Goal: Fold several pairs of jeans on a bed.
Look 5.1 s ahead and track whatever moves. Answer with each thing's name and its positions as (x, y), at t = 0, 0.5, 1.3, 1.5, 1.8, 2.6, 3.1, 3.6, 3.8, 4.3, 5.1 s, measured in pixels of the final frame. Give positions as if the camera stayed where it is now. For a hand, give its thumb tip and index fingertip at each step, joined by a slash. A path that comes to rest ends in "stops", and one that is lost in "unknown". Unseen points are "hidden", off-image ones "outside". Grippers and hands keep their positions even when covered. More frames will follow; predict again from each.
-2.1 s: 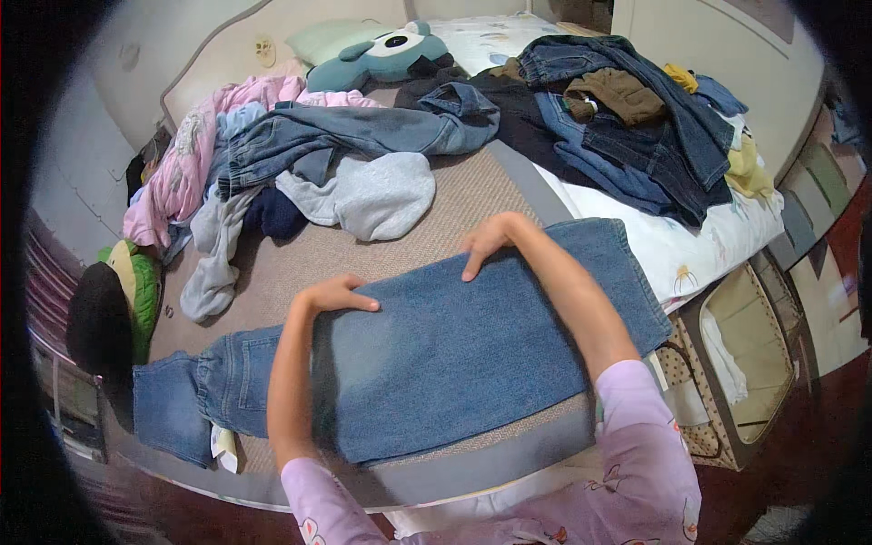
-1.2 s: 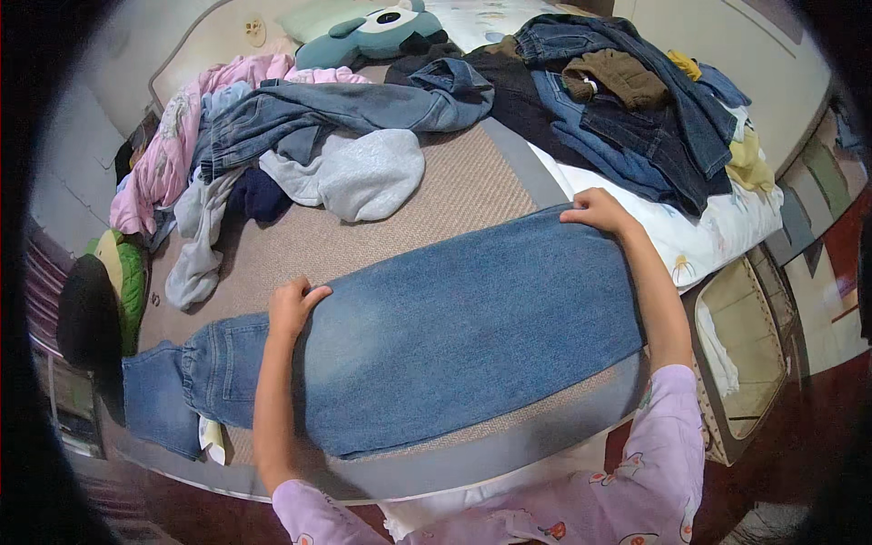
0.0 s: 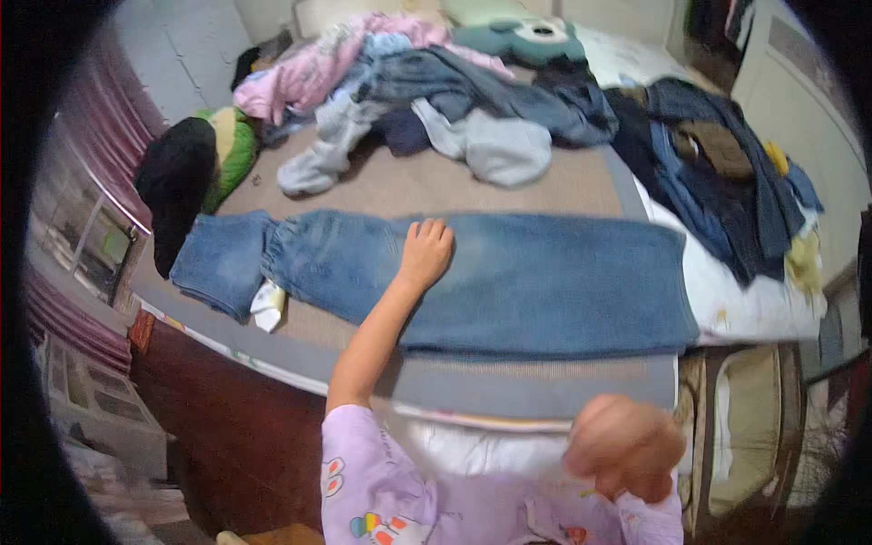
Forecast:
left hand: (449, 241)/(445, 233) (439, 355)/(428, 323) (328, 287)/(310, 288) (366, 269)/(322, 251) (431, 239)/(396, 226) (589, 265)/(572, 231) (414, 266)/(404, 236) (525, 261)/(524, 232) (453, 268)/(450, 238) (333, 249)/(312, 228) (310, 255)/(315, 264)
right hand: (636, 490)/(589, 474) outside outside outside outside (677, 402)/(686, 377) (582, 269)/(595, 244) (516, 254)/(522, 227) (581, 270)/(591, 245) (689, 337)/(699, 328) (674, 361)/(646, 356)

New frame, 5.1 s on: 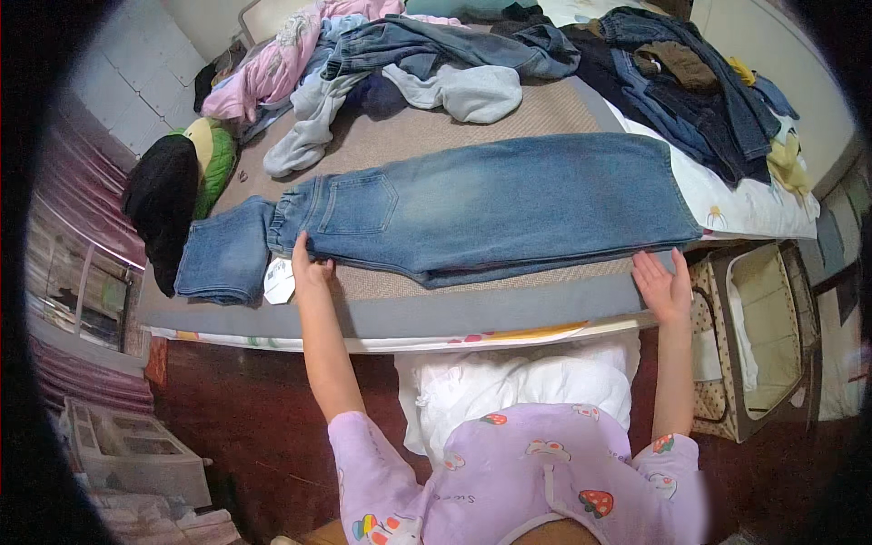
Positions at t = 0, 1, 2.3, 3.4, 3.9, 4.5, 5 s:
faded blue wide-leg jeans with white tag: (466, 211) (492, 210) (484, 205) (507, 202) (484, 209) (468, 210) (478, 206)
left hand: (303, 227)/(309, 237) (300, 227)/(308, 232) (671, 194)/(652, 169) (440, 281)/(457, 259) (415, 274)/(413, 262) (435, 263)/(428, 247) (422, 263)/(425, 257)
right hand: (675, 249)/(647, 254) (667, 213)/(667, 214) (667, 220)/(669, 219) (676, 231)/(677, 230) (564, 265)/(570, 245) (467, 254)/(462, 247) (481, 252)/(483, 251)

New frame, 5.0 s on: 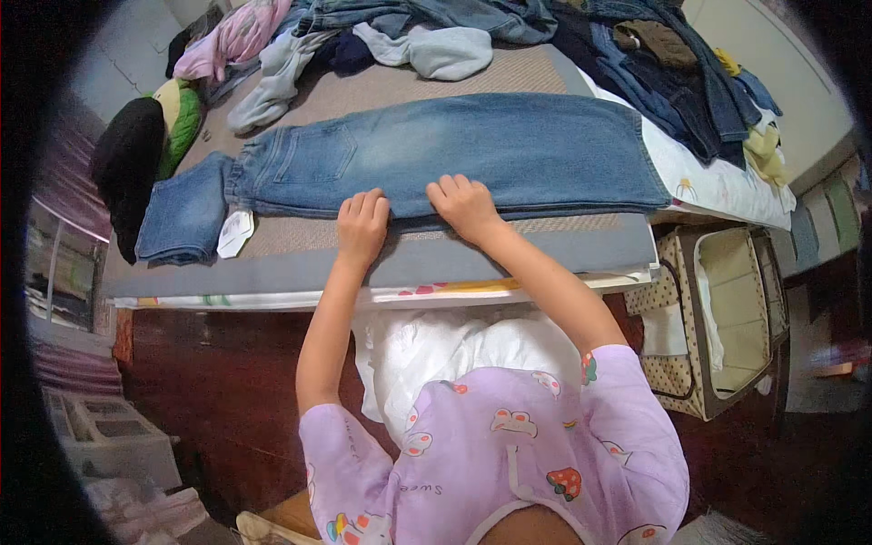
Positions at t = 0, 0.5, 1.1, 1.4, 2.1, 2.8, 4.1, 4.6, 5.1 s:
faded blue wide-leg jeans with white tag: (439, 154) (452, 157) (452, 157) (483, 138) (463, 136) (458, 149) (434, 169) (439, 172) (452, 175)
left hand: (379, 210)/(381, 204) (387, 212)/(404, 184) (400, 206)/(414, 178) (467, 198)/(475, 177) (369, 227)/(377, 202) (486, 205)/(492, 188) (431, 134)/(434, 125) (411, 132)/(413, 122) (436, 125)/(437, 122)
right hand: (439, 200)/(441, 198) (569, 185)/(558, 165) (585, 189)/(584, 177) (532, 195)/(532, 183) (639, 195)/(635, 188) (529, 205)/(527, 192) (479, 128)/(478, 121) (483, 132)/(483, 125) (440, 128)/(443, 121)

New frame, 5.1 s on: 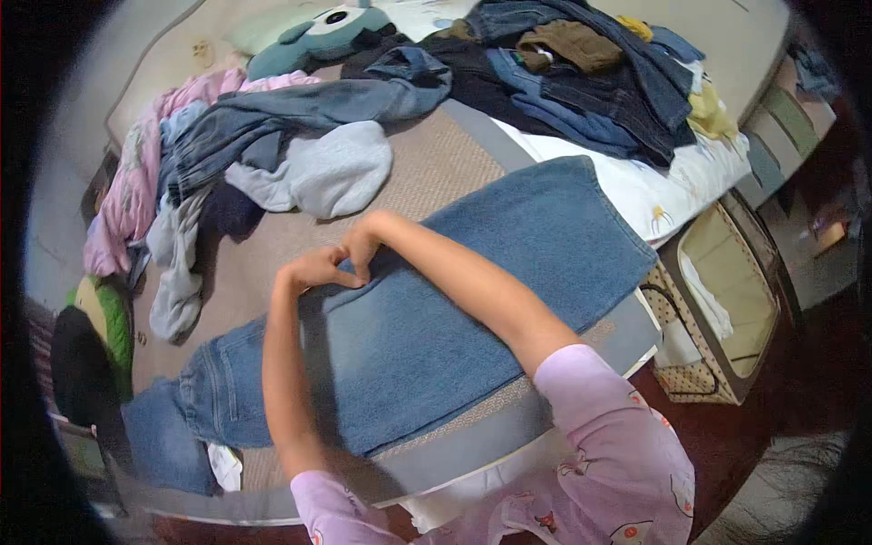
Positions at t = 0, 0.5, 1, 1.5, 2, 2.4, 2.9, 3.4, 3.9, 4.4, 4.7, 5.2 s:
faded blue wide-leg jeans with white tag: (402, 334) (403, 329) (404, 328) (402, 327) (394, 322) (386, 317) (382, 315) (387, 329) (392, 327) (368, 329) stops
left hand: (358, 289)/(357, 275) (288, 314)/(271, 326) (282, 307)/(265, 321) (278, 309)/(264, 322) (261, 299)/(256, 301) (214, 306)/(207, 309) (234, 328)/(229, 323) (235, 334)/(227, 342) (204, 329)/(197, 345) (334, 442)/(299, 428) (368, 422)/(326, 411) (359, 415)/(354, 404)
right hand: (364, 285)/(363, 267) (445, 229)/(463, 216) (509, 202)/(514, 183) (542, 155)/(558, 167) (545, 184)/(540, 167) (589, 184)/(588, 168) (468, 312)/(453, 274) (476, 311)/(461, 274) (479, 307)/(465, 272) (473, 300)/(462, 266) unknown

